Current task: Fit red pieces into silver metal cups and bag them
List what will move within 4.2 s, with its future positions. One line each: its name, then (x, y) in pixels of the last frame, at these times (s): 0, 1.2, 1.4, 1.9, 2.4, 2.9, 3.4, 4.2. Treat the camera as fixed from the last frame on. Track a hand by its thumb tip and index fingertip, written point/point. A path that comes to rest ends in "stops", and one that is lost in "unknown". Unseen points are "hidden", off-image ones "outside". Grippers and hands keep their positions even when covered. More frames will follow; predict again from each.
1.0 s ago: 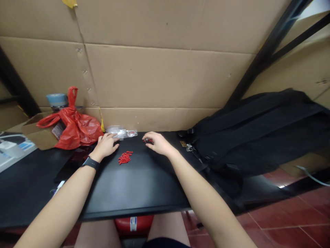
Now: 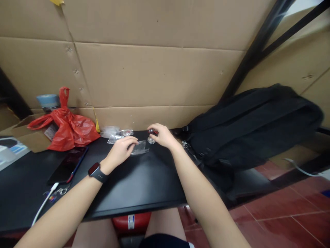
silver metal cups with red pieces: (152, 136) (153, 146) (152, 147) (150, 147) (144, 145) (139, 145) (138, 144) (141, 145)
left hand: (134, 144)/(139, 145) (145, 166)/(148, 155) (143, 165)/(148, 158) (143, 165)/(147, 160) (143, 166)/(147, 161) (134, 158)/(140, 154) (131, 151)/(136, 142) (136, 153)/(139, 144)
right hand: (152, 135)/(147, 131) (154, 152)/(147, 148) (155, 158)/(149, 152) (151, 158)/(148, 152) (146, 150)/(141, 146) (144, 153)/(143, 149) (147, 151)/(145, 148) (144, 147)/(140, 144)

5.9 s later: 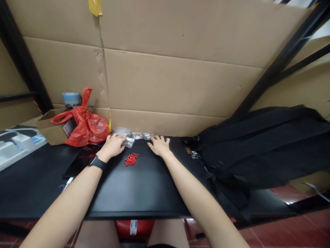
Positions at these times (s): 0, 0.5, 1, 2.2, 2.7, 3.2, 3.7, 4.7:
silver metal cup: hidden (161, 145) (161, 145) (145, 141) (147, 142) (144, 142) (143, 142) (147, 146)
left hand: (124, 146)/(127, 142) (129, 147)/(130, 146) (136, 152)/(134, 155) (144, 145)/(143, 144) (144, 144)/(143, 138) (142, 144)/(141, 137) (141, 144)/(140, 138) (145, 148)/(144, 136)
right hand: (149, 143)/(150, 139) (162, 149)/(161, 142) (163, 150)/(162, 143) (146, 150)/(145, 139) (147, 151)/(146, 138) (144, 152)/(145, 138) (142, 151)/(145, 138) (147, 145)/(147, 148)

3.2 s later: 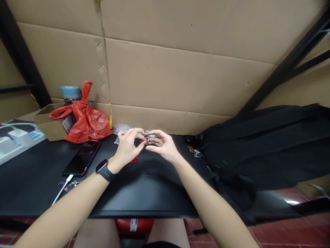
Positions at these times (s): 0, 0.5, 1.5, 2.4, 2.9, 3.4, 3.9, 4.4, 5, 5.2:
silver metal cup: (147, 139) (146, 139) (150, 143) (154, 157) stops
silver metal cup: hidden hidden hidden (163, 142) (162, 142) (158, 139) (148, 136) (146, 138) (148, 139) (146, 137)
small red piece: (145, 141) (144, 141) (147, 144) (154, 155) (154, 155) (154, 155) hidden hidden hidden hidden
left hand: (144, 141)/(143, 134) (144, 141)/(143, 135) (147, 145)/(147, 132) (137, 149)/(139, 145) (137, 148)/(141, 144) (144, 143)/(143, 137) (145, 138)/(143, 133) (144, 139)/(144, 133) (145, 138)/(142, 131) (143, 134)/(143, 130)
right hand: (147, 149)/(148, 135) (145, 149)/(148, 135) (150, 142)/(149, 145) (163, 147)/(161, 143) (164, 145)/(161, 141) (158, 144)/(159, 138) (149, 145)/(154, 135) (146, 145)/(152, 137) (148, 140)/(145, 142) (148, 141)/(147, 144)

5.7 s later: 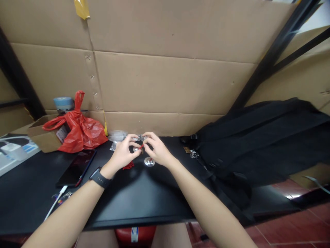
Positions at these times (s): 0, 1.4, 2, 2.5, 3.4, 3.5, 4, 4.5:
silver metal cup: (149, 162) (138, 148) (147, 141) (150, 142) (151, 142) (150, 142) (145, 151) (148, 152)
silver metal cup: (141, 145) (138, 144) (146, 140) (149, 141) (149, 141) (148, 141) (144, 149) (149, 149)
small clear plastic bag: (113, 146) (113, 146) (121, 146) (123, 147) (128, 145) (129, 144) (137, 150) (136, 149)
left hand: (141, 151)/(140, 139) (136, 145)/(132, 139) (118, 148)/(116, 146) (116, 152)/(121, 147) (124, 147)/(124, 149) (126, 144)/(125, 147) (134, 147)/(134, 145) (133, 157)/(135, 156)
right hand: (144, 146)/(143, 148) (139, 148)/(139, 141) (144, 148)/(144, 138) (147, 148)/(147, 139) (147, 148)/(147, 139) (147, 149)/(146, 139) (143, 157)/(140, 147) (147, 158)/(145, 149)

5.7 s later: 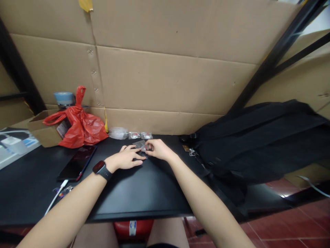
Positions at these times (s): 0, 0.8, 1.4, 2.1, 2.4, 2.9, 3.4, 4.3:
silver metal cup: (147, 147) (140, 145) (139, 145) (140, 146) (141, 147) (140, 145) (146, 142) (157, 136)
silver metal cup: (148, 146) (141, 144) (140, 144) (141, 146) (142, 147) (141, 145) (147, 142) (158, 136)
small clear plastic bag: (141, 147) (139, 147) (138, 148) (140, 146) (140, 147) (139, 145) (146, 142) (158, 136)
left hand: (142, 163)/(146, 159) (140, 162)/(143, 157) (127, 149)/(137, 140) (133, 146)/(135, 143) (134, 145)/(136, 146) (134, 145)/(133, 147) (134, 142)/(133, 145) (132, 150)/(130, 152)
right hand: (147, 152)/(146, 147) (145, 147)/(143, 145) (147, 152)/(142, 150) (145, 146)/(146, 146) (142, 152)/(140, 146) (144, 149)/(143, 139) unknown

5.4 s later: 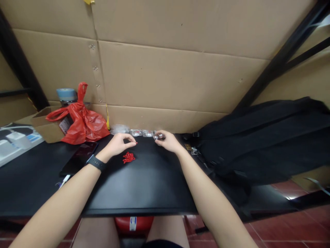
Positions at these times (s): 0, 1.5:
silver metal cup: (158, 137) (138, 141)
left hand: (136, 144)/(135, 144) (137, 141)/(135, 134)
right hand: (156, 142)/(155, 136) (137, 148)/(140, 142)

